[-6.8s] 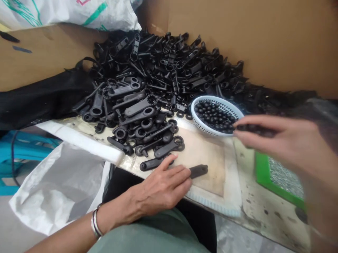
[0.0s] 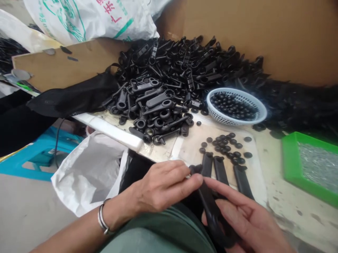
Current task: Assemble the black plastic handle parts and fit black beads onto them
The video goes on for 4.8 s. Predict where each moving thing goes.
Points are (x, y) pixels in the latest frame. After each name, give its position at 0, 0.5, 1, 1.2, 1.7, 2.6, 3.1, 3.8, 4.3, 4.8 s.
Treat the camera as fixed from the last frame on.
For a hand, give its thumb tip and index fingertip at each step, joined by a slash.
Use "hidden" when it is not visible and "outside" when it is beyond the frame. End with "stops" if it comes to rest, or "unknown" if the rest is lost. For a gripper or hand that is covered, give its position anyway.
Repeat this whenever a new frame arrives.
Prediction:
black plastic handle with ring end: (243, 183) (243, 183) (243, 183) (243, 183) (243, 183) (253, 181) (251, 184) (244, 184) (244, 184) (239, 189)
black plastic handle with ring end: (211, 207) (196, 161) (191, 157) stops
black bead: hidden hidden hidden (280, 208) (288, 209) (290, 206) (293, 201) (248, 170) (247, 169) (239, 170)
left hand: (193, 191)/(201, 180) (198, 192)/(204, 170) (213, 201)/(211, 180) (209, 189)/(211, 181) (227, 200)/(225, 192) (252, 207)/(249, 201) (249, 212)/(248, 205) (247, 210)/(242, 202) (245, 207)/(242, 201) unknown

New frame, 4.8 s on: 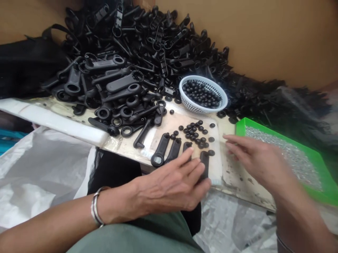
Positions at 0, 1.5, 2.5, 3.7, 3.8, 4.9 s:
black plastic handle with ring end: (186, 153) (186, 157) (186, 158) (185, 165) stops
black bead: hidden (188, 148) (190, 147) (194, 144) (184, 145) hidden
right hand: (229, 143)/(222, 139) (201, 149)/(193, 153) (192, 147)/(192, 147) (203, 144)/(190, 140) (196, 146)/(182, 142) (187, 148)/(177, 148)

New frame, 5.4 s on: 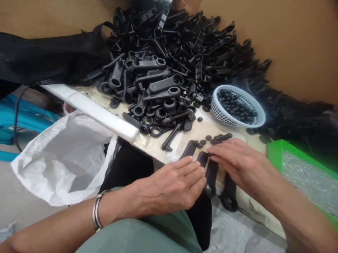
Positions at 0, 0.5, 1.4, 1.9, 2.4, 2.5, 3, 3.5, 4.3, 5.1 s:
black plastic handle with ring end: (201, 163) (201, 162) (199, 171) stops
black plastic handle with ring end: (188, 153) (188, 153) (188, 153) (188, 153) (188, 153) (188, 153) (188, 153) (187, 153) (187, 152) (184, 146)
black bead: hidden hidden (221, 137) (205, 140) (218, 137) (217, 138) (197, 145) (193, 145) hidden (193, 141)
left hand: (200, 190)/(204, 180) (201, 188)/(204, 180) (185, 181)/(197, 170) (184, 181)/(192, 170) (184, 180)/(193, 170) (185, 180)/(193, 170) (186, 179)/(192, 171) (186, 178)/(193, 170) (181, 177)/(195, 171) unknown
right hand: (214, 154)/(207, 157) (211, 158)/(206, 163) (221, 137)/(214, 133) (207, 143)/(201, 135) (221, 136)/(213, 130) (220, 137)/(211, 129) (197, 147)/(195, 144) (194, 143)/(199, 153) (198, 145)/(192, 148) outside/(324, 201)

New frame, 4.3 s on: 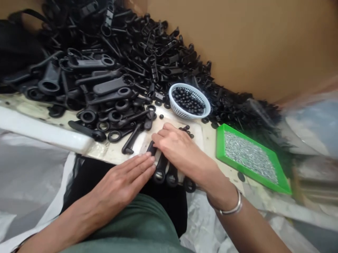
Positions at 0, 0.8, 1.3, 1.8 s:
right hand: (158, 143)/(153, 146) (261, 161)/(250, 163) (232, 150)/(233, 153) (235, 152)/(227, 152)

